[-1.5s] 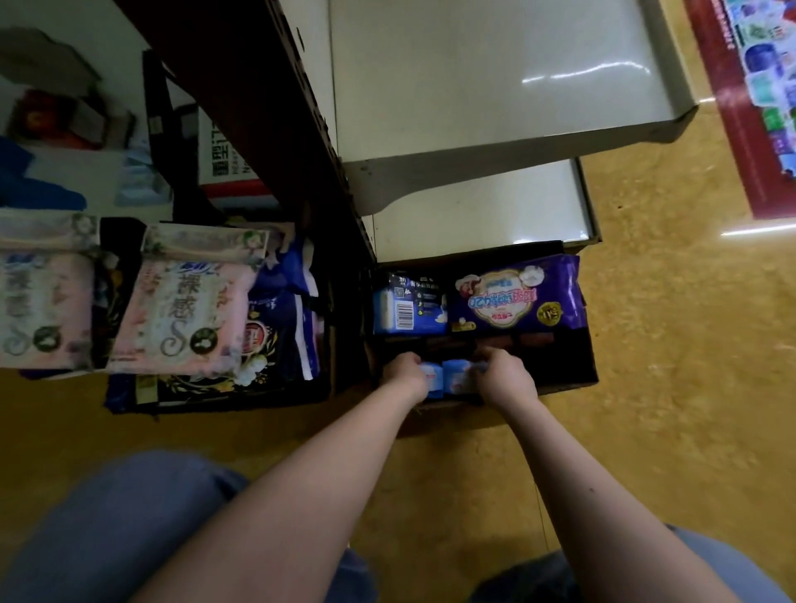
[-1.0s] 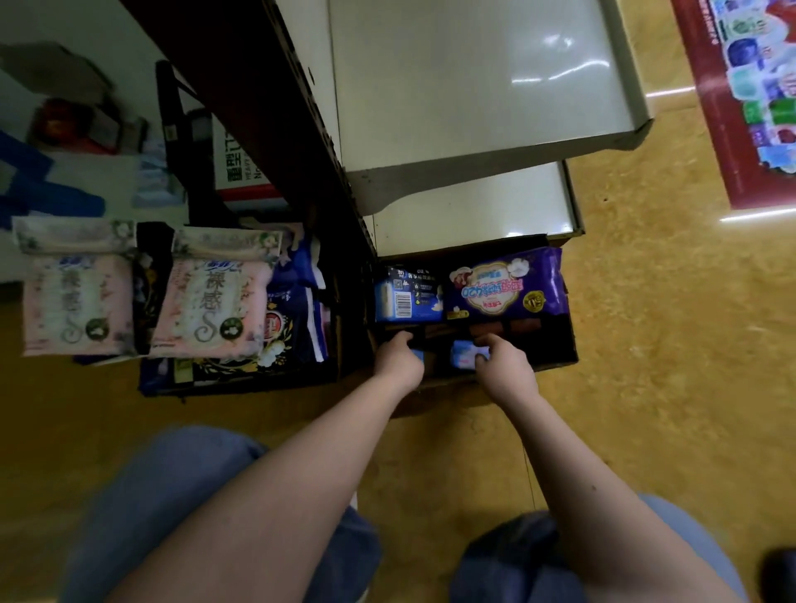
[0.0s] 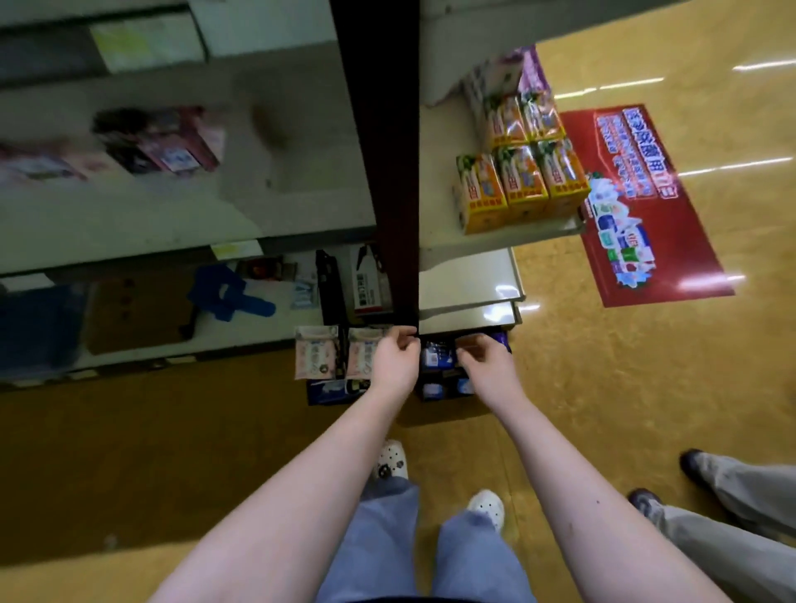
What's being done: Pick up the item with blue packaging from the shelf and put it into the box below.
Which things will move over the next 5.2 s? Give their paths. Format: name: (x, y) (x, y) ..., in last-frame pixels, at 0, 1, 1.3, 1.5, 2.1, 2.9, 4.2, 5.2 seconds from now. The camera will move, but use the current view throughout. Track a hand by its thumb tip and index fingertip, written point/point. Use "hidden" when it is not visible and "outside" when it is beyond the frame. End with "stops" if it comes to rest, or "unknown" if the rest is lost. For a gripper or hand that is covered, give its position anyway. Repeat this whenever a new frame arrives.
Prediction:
left hand: (414, 337)/(416, 329) (132, 432)/(145, 409) outside outside outside outside outside outside
right hand: (459, 349)/(455, 343) (207, 410)/(199, 406) outside outside outside outside outside outside

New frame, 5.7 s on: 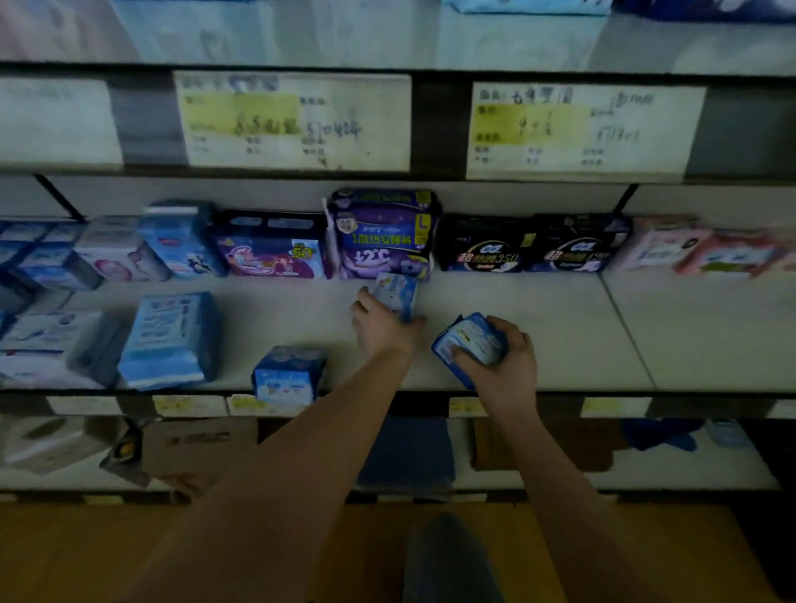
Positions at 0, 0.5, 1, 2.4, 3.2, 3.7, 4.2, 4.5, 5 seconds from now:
small blue sanitary pad pack: (394, 296) (400, 331) (385, 431) hidden hidden hidden hidden outside outside
small blue sanitary pad pack: (469, 347) (493, 361) (539, 498) hidden hidden hidden outside outside outside
left hand: (422, 316)/(365, 291) (414, 348)/(360, 331) (383, 519)/(319, 426) unknown
right hand: (452, 348)/(487, 318) (482, 349)/(518, 330) (570, 490)/(613, 478) unknown

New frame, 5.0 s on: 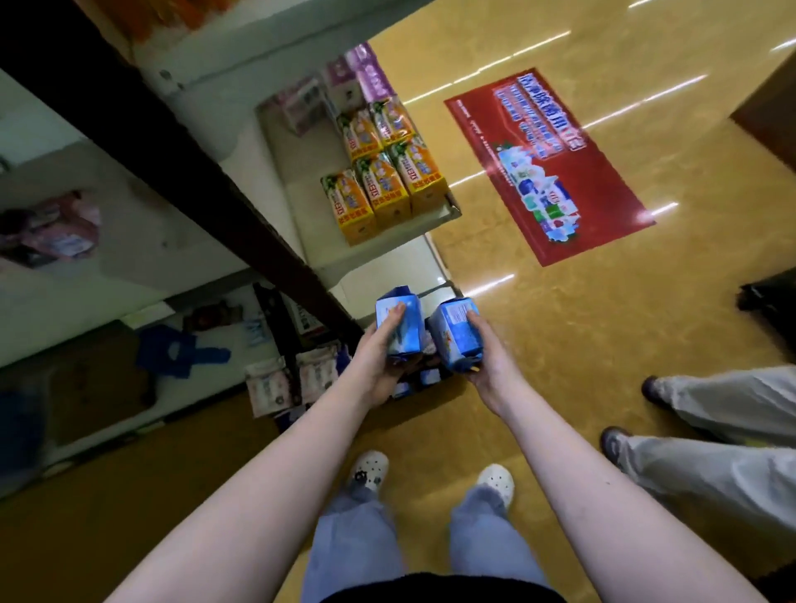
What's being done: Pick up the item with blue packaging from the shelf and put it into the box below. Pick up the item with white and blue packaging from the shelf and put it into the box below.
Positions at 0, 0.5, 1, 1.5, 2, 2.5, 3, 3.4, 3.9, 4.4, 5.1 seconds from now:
small blue sanitary pad pack: (399, 324) (423, 329) (422, 342) (436, 366) (431, 370) (434, 373) (427, 375) (427, 375) (427, 375) hidden hidden
small blue sanitary pad pack: (456, 333) (472, 326) (460, 336) (454, 360) (445, 369) (449, 367) (451, 366) (451, 366) hidden hidden hidden
left hand: (405, 307)/(417, 314) (420, 345)/(423, 338) (422, 345)/(405, 345) (442, 364)/(433, 366) (434, 366)/(425, 367) (431, 373)/(430, 364) (425, 373)/(423, 365) (420, 371)/(419, 365) (380, 389)/(377, 379) (30, 532)/(32, 513) outside
right hand: (465, 314)/(456, 314) (474, 320)/(466, 317) (458, 333)/(472, 324) (444, 363)/(457, 351) (438, 370)/(449, 357) (446, 364)/(451, 358) (446, 369)/(449, 360) (445, 372)/(447, 360) (418, 388)/(416, 371) (99, 519)/(107, 489) outside

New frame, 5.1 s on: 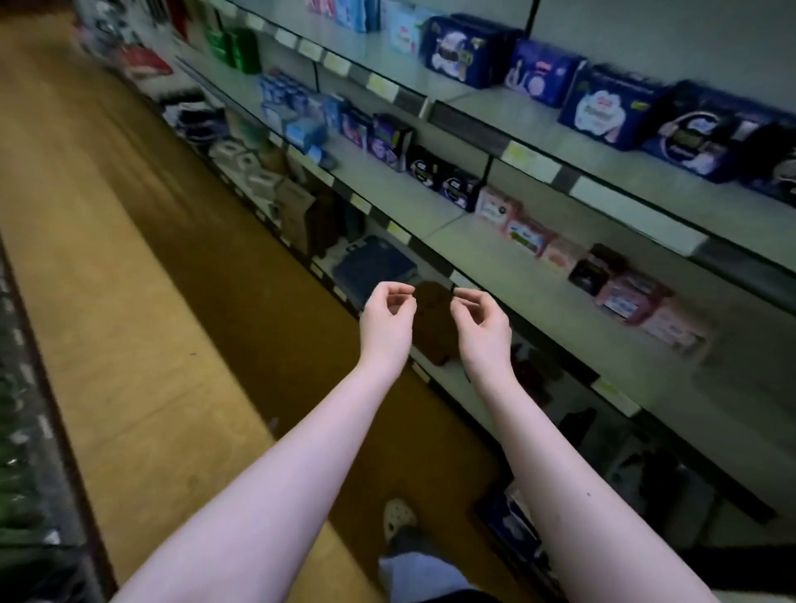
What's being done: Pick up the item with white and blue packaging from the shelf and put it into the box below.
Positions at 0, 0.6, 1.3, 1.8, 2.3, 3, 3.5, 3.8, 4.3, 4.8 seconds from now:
white and blue ABC pad pack: (279, 117) (279, 117) (279, 117) (279, 117) (279, 117) (279, 117) (279, 117) (280, 116) (294, 130) (282, 116)
large light blue pad pack: (305, 133) (305, 133) (305, 133) (305, 133) (305, 133) (305, 133) (305, 133) (306, 133) (320, 145) (302, 128)
left hand: (411, 293)/(414, 283) (317, 180)/(319, 176) (211, 105)/(216, 104) (218, 83)/(222, 81) (242, 70)/(245, 69) (254, 85)/(255, 79) (261, 90)/(263, 89) (265, 104)/(261, 97) (282, 122)/(271, 106) (264, 102)/(259, 91)
right hand: (458, 298)/(455, 287) (352, 177)/(350, 172) (249, 107)/(250, 105) (253, 90)/(254, 88) (272, 82)/(276, 82) (287, 106)/(293, 105) (287, 106)/(294, 105) (280, 114)/(295, 113) (289, 130)/(309, 126) (273, 104)/(291, 105)

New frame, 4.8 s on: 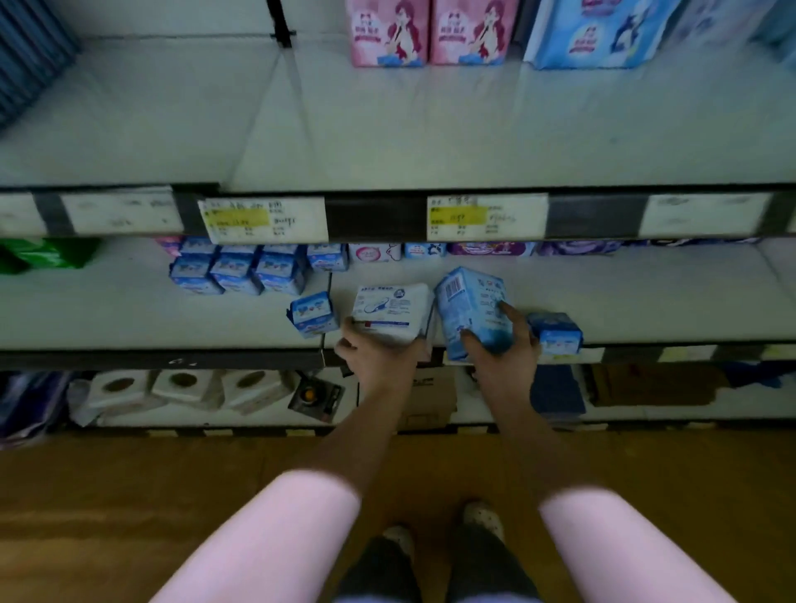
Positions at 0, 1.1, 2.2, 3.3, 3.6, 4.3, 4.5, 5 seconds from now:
white and blue ABC pad pack: (391, 313) outside outside outside outside outside outside outside
large light blue pad pack: (474, 312) outside outside outside outside outside outside outside
left hand: (424, 338)/(350, 317) outside outside outside outside outside outside outside
right hand: (466, 331)/(503, 303) outside outside outside outside outside outside outside

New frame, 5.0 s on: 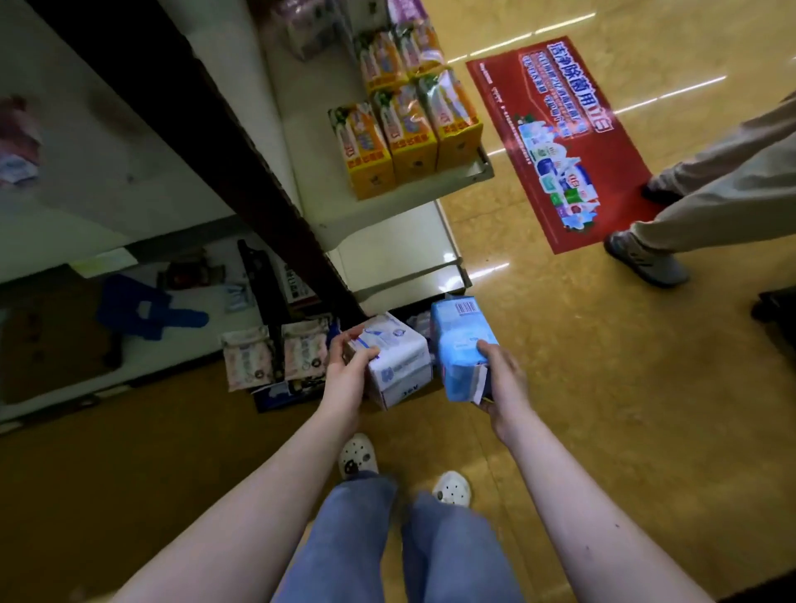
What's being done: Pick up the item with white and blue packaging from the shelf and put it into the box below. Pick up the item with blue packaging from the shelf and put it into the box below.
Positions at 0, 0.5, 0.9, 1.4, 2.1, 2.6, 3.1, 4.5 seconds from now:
white and blue ABC pad pack: (392, 358) (375, 346) (376, 336) (381, 338) (380, 342) (380, 342) (380, 342) hidden
large light blue pad pack: (463, 347) (414, 344) (410, 329) (407, 332) (405, 333) (405, 333) hidden hidden
left hand: (375, 347)/(366, 331) (383, 350)/(374, 326) (392, 339)/(384, 319) (392, 340)/(381, 317) (392, 337)/(377, 319) (377, 334)/(367, 312) (307, 348)/(286, 319) unknown
right hand: (477, 345)/(478, 345) (412, 346)/(430, 337) (402, 346)/(414, 324) (408, 349)/(408, 329) (407, 340)/(415, 325) (401, 334)/(412, 316) (361, 342)/(359, 320) unknown

